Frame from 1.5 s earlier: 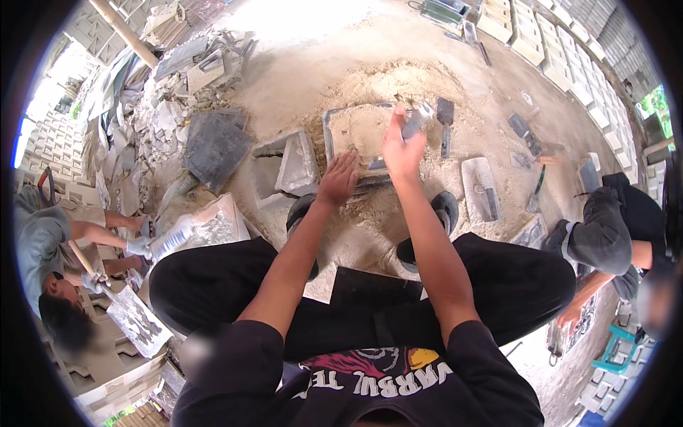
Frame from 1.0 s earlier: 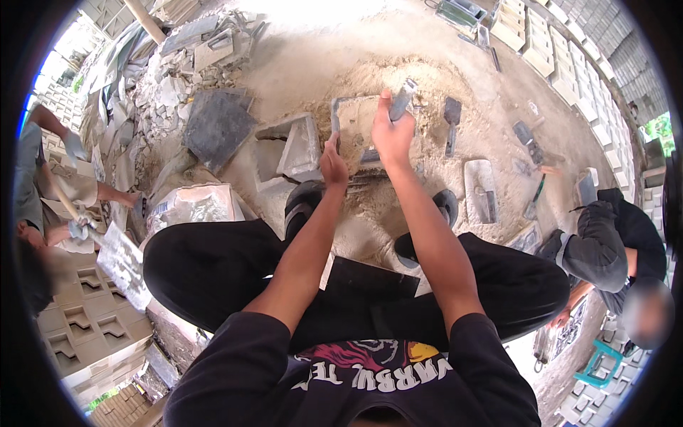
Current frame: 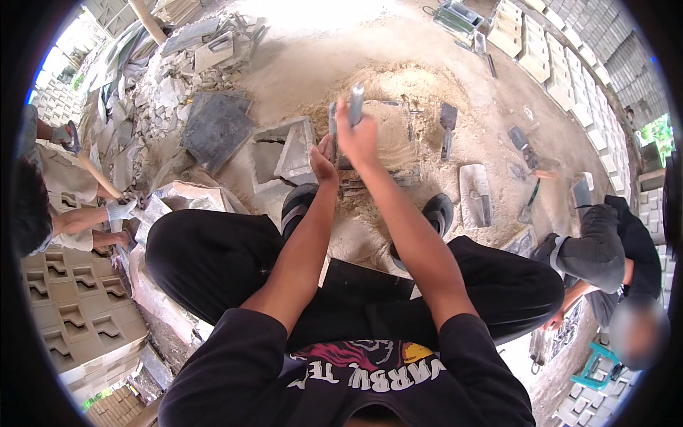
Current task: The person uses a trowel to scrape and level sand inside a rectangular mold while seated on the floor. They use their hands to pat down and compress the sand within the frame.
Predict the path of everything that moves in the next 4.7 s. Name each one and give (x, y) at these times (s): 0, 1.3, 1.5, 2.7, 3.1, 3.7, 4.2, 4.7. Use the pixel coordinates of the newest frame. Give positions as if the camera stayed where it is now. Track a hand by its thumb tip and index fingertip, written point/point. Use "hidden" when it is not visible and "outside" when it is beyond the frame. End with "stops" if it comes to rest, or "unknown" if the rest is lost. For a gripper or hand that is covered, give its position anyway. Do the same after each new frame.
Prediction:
metal tamping tool with flat blade: (352, 120) (461, 151) (465, 151) (377, 122) (369, 141) (431, 139) (471, 158) (471, 156)
left hand: (309, 148)/(327, 138) (391, 160)/(390, 136) (393, 171)/(400, 150) (314, 149)/(313, 141) (311, 153)/(329, 144) (355, 159)/(338, 142) (409, 166)/(405, 141) (403, 161)/(410, 144)
right hand: (342, 103)/(340, 129) (486, 130)/(468, 145) (490, 132)/(470, 145) (366, 107)/(362, 132) (356, 118)/(354, 143) (452, 109)/(433, 132) (499, 140)/(478, 153) (497, 136)/(475, 150)

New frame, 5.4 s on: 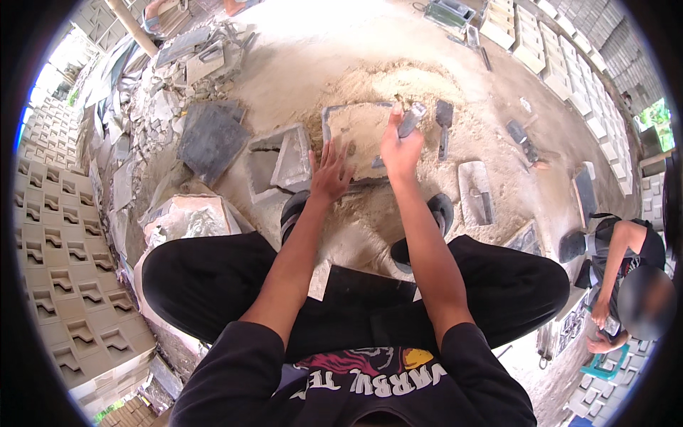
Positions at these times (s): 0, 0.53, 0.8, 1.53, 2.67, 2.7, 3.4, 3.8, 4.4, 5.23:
metal tamping tool with flat blade: (403, 130) (383, 117) (377, 130) (353, 135) (411, 131) (411, 132) (449, 152) (487, 157) (435, 116) (378, 93)
left hand: (352, 170)/(346, 144) (341, 155)/(325, 140) (328, 150)/(321, 140) (308, 153)/(334, 149) (314, 153)/(330, 153) (314, 152)/(328, 153) (377, 161)/(355, 143) (386, 146)/(363, 125) (348, 137)/(328, 123) (347, 139)/(333, 125)
right hand: (394, 109)/(389, 137) (369, 98)/(371, 130) (364, 110)/(365, 138) (338, 113)/(344, 143) (398, 102)/(393, 131) (398, 103)/(392, 132) (481, 126)/(464, 140) (519, 138)/(496, 153) (442, 89)/(423, 112) (371, 65)/(372, 96)

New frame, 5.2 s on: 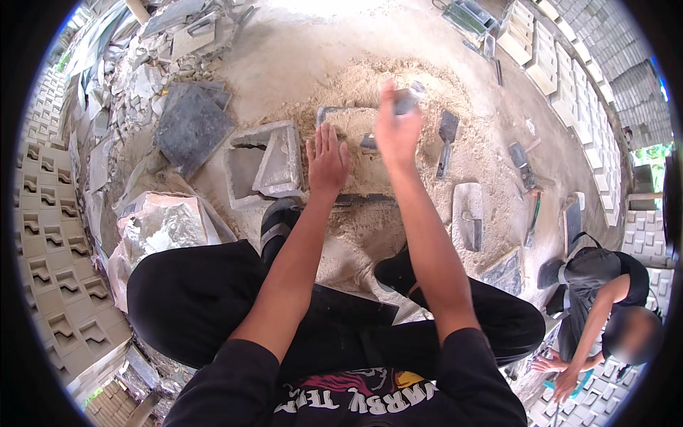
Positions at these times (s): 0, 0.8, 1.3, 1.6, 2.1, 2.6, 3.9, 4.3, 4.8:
metal tamping tool with flat blade: (395, 113) (410, 121) (400, 122) (419, 124) (414, 122) (419, 131) (407, 129) (414, 131) (432, 138)
left hand: (344, 147)/(330, 128) (342, 150)/(335, 129) (347, 154)/(344, 132) stops
right hand: (394, 79)/(387, 113) (392, 86)/(396, 124) (382, 102)/(382, 127) (401, 101)/(406, 129) (395, 111)/(409, 133) (406, 106)/(410, 134) (399, 90)/(394, 128) (407, 107)/(396, 134) (428, 108)/(415, 143)

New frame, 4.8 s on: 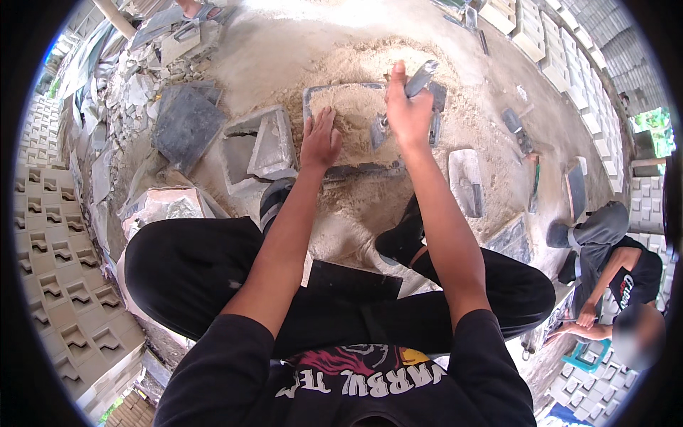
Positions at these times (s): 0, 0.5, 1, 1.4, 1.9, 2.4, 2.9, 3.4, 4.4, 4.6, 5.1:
metal tamping tool with flat blade: (408, 96) (397, 101) (391, 108) (381, 94) (383, 95) (394, 104) (441, 118) (463, 149) (387, 73) (377, 84) (368, 88)
left hand: (335, 131)/(331, 111) (335, 131)/(330, 111) (338, 129)/(336, 111) (334, 128)/(336, 112) (335, 128)/(335, 113) (336, 130)/(336, 113) (359, 134)/(337, 113) (357, 107)/(336, 88) (317, 109)/(313, 96) (320, 110)/(318, 99) (297, 118)/(305, 107)
right hand: (399, 67)/(392, 103) (389, 74)/(383, 107) (384, 79)/(374, 112) (371, 74)/(366, 104) (375, 78)/(366, 105) (382, 83)/(375, 109) (454, 91)/(437, 111) (484, 125)/(469, 148) (392, 48)/(380, 73) (381, 57)/(371, 84) (351, 75)/(364, 94)

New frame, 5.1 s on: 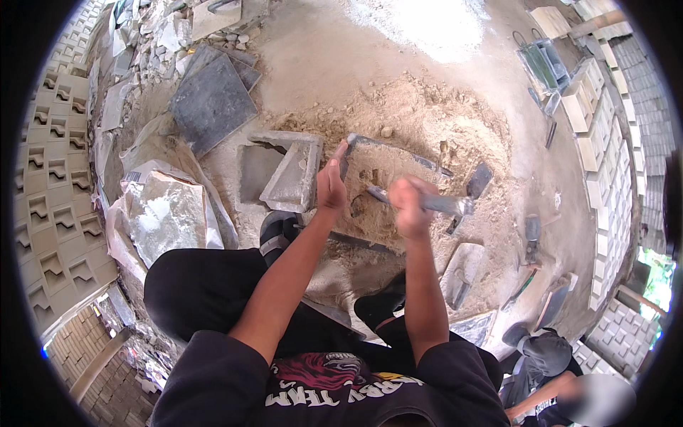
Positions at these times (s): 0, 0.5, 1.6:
metal tamping tool with flat blade: (418, 201) (413, 187) (427, 221)
left hand: (332, 162)/(345, 147) (327, 173)/(341, 165) (338, 170)/(336, 162)
right hand: (410, 176)/(411, 204) (391, 181)/(400, 195) (427, 201)/(421, 220)

